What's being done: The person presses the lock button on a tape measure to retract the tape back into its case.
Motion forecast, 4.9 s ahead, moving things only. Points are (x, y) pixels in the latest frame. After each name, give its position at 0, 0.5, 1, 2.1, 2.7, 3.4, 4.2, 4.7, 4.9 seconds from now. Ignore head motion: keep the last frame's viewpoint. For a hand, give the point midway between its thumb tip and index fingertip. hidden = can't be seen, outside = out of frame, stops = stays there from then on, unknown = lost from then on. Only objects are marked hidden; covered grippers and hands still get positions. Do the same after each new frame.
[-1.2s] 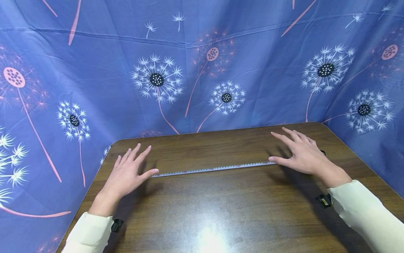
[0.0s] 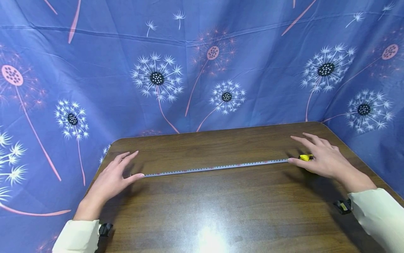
yellow tape measure: (306, 158) (306, 158) (306, 158) (312, 163) (312, 163) (312, 163) (317, 156) (321, 151) (322, 150)
left hand: (142, 164) (139, 167) (138, 172) (137, 177) (137, 176) (134, 174) (132, 170) (132, 165) (132, 164)
right hand: (297, 147) (303, 152) (306, 157) (308, 162) (310, 163) (310, 163) (314, 156) (318, 152) (319, 150)

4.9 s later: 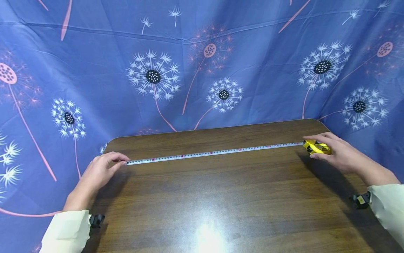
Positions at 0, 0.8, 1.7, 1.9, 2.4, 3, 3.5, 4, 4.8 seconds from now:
yellow tape measure: (317, 148) (319, 144) (321, 144) (321, 145) (320, 145) (319, 145) (317, 146) (315, 145) (309, 145)
left hand: (129, 162) (127, 158) (125, 156) stops
right hand: (315, 147) (317, 144) (319, 147) (318, 148) (318, 151) (319, 154) (318, 155) (315, 146) (308, 145)

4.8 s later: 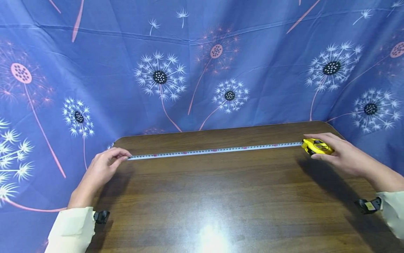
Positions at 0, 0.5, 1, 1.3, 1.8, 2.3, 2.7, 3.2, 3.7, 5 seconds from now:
yellow tape measure: (317, 147) (316, 148) (313, 149) (311, 149) (309, 150) (308, 150) (306, 150) (304, 150) (300, 151) (298, 151)
left hand: (130, 157) (131, 157) (131, 157) (132, 157) (133, 157) (135, 157) (137, 158) (138, 158) (139, 157) (142, 157)
right hand: (315, 147) (314, 149) (310, 149) (309, 149) (308, 150) (306, 151) (304, 151) (301, 151) (298, 152) (296, 152)

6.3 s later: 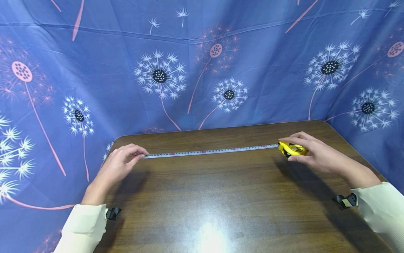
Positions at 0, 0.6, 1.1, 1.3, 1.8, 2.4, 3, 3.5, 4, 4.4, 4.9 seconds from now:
yellow tape measure: (293, 150) (290, 149) (289, 149) (287, 149) (286, 149) (284, 150) (283, 150) (282, 150) (280, 150) (277, 150) (274, 150)
left hand: (147, 156) (148, 157) (148, 157) (149, 157) (152, 157) (153, 157) (155, 157) (157, 157) stops
right hand: (290, 150) (288, 150) (287, 150) (285, 150) (283, 151) (282, 151) (281, 152) (280, 152) (277, 152) (275, 152) (272, 152)

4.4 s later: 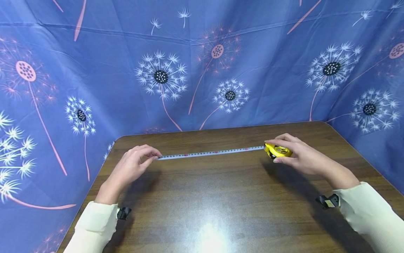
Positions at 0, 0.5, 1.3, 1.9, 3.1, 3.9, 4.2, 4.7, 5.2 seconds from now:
yellow tape measure: (278, 151) (275, 151) (270, 152) (268, 151) (261, 152) (258, 153) (258, 153) (257, 153) (255, 153)
left hand: (160, 158) (160, 159) (163, 157) (164, 155) (167, 155) (171, 154) (172, 154) stops
right hand: (276, 153) (273, 152) (267, 153) (265, 152) (259, 153) (257, 154) (255, 154) stops

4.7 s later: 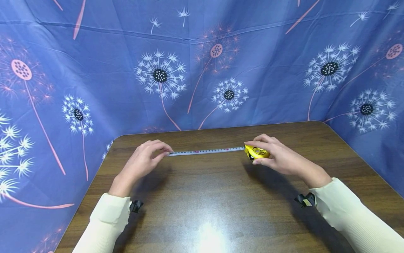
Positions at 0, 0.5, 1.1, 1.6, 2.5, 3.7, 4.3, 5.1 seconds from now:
yellow tape measure: (257, 153) (254, 153) (250, 153) (248, 153) (247, 153) (245, 154) (243, 155) (240, 155)
left hand: (172, 154) (174, 154) (175, 154) (177, 154) (181, 154) (185, 154) (188, 153) (190, 154)
right hand: (254, 154) (252, 154) (247, 154) (245, 154) (244, 154) (241, 155) (240, 156) (237, 156)

